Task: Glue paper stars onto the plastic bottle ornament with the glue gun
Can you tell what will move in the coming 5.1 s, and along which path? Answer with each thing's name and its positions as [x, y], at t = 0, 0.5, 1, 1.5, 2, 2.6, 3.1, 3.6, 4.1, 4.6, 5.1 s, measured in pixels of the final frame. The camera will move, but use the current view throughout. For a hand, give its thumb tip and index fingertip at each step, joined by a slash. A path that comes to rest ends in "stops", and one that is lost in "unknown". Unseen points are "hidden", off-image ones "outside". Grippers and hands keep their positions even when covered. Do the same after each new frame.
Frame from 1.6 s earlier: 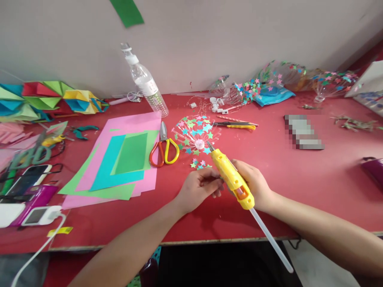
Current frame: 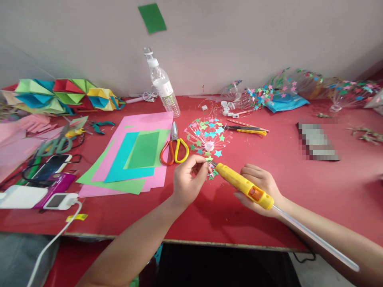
yellow hot glue gun: [245, 187] [244, 187] [248, 182] [242, 158] [232, 163] stops
green paper star: [209, 159] [209, 159] [212, 165] [222, 168] [228, 178] [244, 149] hidden hidden hidden [207, 158] [208, 157]
left hand: [207, 162]/[208, 167] [207, 162]/[208, 168] [207, 170]/[214, 168] [220, 169]/[220, 174] [227, 178]/[226, 183] [234, 178]/[229, 153] [222, 178]/[215, 159] [203, 156]/[206, 150] [202, 153]/[203, 151] [203, 159]/[206, 153] [205, 160]/[207, 154]
right hand: [234, 189]/[244, 195] [234, 190]/[244, 195] [237, 186]/[245, 192] [251, 167]/[250, 160] [235, 182]/[231, 182] [250, 148]/[247, 151] [227, 153]/[226, 157] [218, 155]/[217, 159] [213, 159]/[211, 160] stops

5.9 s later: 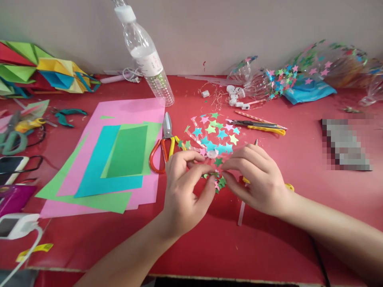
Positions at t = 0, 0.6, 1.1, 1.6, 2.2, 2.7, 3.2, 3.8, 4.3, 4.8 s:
green paper star: hidden hidden hidden hidden hidden hidden [219, 168] [218, 166] [217, 164] [219, 154]
left hand: [210, 175]/[215, 172] [207, 164]/[210, 166] [206, 164]/[208, 169] [209, 164]/[209, 167] [207, 165]/[210, 168] [209, 165]/[211, 169] [216, 171]/[220, 170] [218, 170]/[220, 162] [210, 169]/[216, 159] [206, 167]/[211, 160]
right hand: [227, 172]/[223, 173] [231, 173]/[227, 174] [231, 172]/[228, 173] [231, 172]/[226, 173] [231, 172]/[226, 173] [230, 173]/[226, 174] [224, 170]/[226, 169] [226, 170]/[225, 172] [226, 173]/[220, 167] [221, 172]/[217, 164]

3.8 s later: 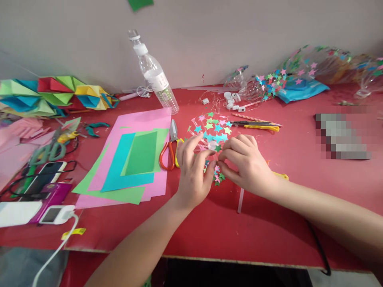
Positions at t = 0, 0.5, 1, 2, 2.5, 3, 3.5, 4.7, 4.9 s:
yellow hot glue gun: hidden hidden hidden [251, 160] [248, 160] [267, 193] [243, 204] [265, 192] [256, 194]
green paper star: [215, 158] [214, 157] [216, 148] stops
pink paper star: hidden hidden hidden hidden hidden [230, 194] hidden [212, 177] [212, 166]
left hand: [214, 161]/[216, 154] [207, 159]/[212, 151] [204, 158]/[208, 152] [214, 181]/[215, 174] [218, 176]/[218, 178] [230, 192]/[232, 197] [242, 196]/[235, 195] [210, 169]/[210, 174] [209, 169]/[211, 176]
right hand: [221, 160]/[221, 163] [221, 163]/[216, 157] [217, 162]/[213, 155] [263, 172]/[262, 161] [264, 174]/[257, 162] [270, 199]/[263, 188] [251, 200]/[242, 194] [253, 198]/[257, 200] [247, 201]/[255, 205]

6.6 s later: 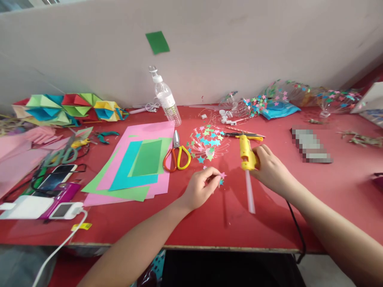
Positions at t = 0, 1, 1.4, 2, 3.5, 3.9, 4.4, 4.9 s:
yellow hot glue gun: [247, 155] [235, 167] stops
pink paper star: [223, 175] [217, 172] [224, 155] [226, 157] [220, 157] [219, 158] [218, 158] hidden
left hand: [220, 176]/[219, 182] [216, 173]/[214, 181] [213, 173]/[217, 156] [219, 173]/[219, 152] [222, 171]/[219, 160] [222, 171]/[220, 162] [221, 171]/[219, 161] [215, 164]/[216, 163]
right hand: [251, 164]/[252, 160] [223, 176]/[221, 178] [228, 157]/[227, 162] [228, 157]/[228, 162] [224, 158]/[223, 158] stops

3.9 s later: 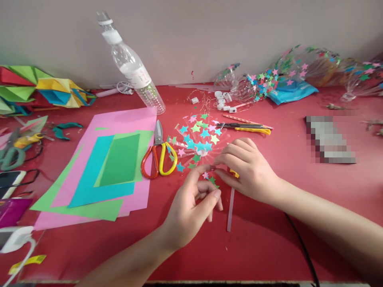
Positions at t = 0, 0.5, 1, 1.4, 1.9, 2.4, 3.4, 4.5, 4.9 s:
left hand: [218, 188]/[215, 171] [217, 187]/[214, 169] [207, 177]/[209, 174] [203, 173]/[210, 167] [202, 172]/[204, 176] [200, 170]/[201, 173] [201, 170]/[203, 170] [204, 177]/[211, 177] [203, 180]/[212, 175]
right hand: [217, 167]/[217, 167] [218, 166]/[216, 165] [219, 165]/[218, 167] [219, 169]/[215, 169] [219, 169]/[215, 170] [219, 170]/[215, 171] [219, 171]/[216, 173] [213, 175]/[214, 174] [215, 172]/[215, 176]

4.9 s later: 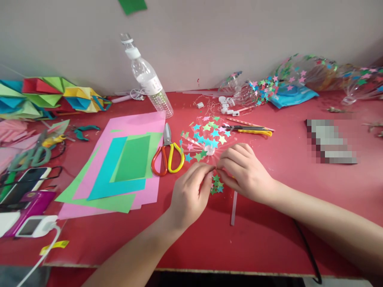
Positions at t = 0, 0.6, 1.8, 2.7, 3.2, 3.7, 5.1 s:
left hand: [209, 175]/[217, 170] [206, 173]/[212, 159] [211, 171]/[214, 158] [208, 172]/[197, 185] [203, 163]/[199, 153] [216, 156]/[211, 150] [222, 162]/[217, 157]
right hand: [220, 168]/[220, 172] [222, 166]/[220, 170] [221, 164]/[220, 167] [230, 156]/[226, 157] [236, 156]/[228, 150] [234, 143]/[230, 135] [234, 156]/[230, 153]

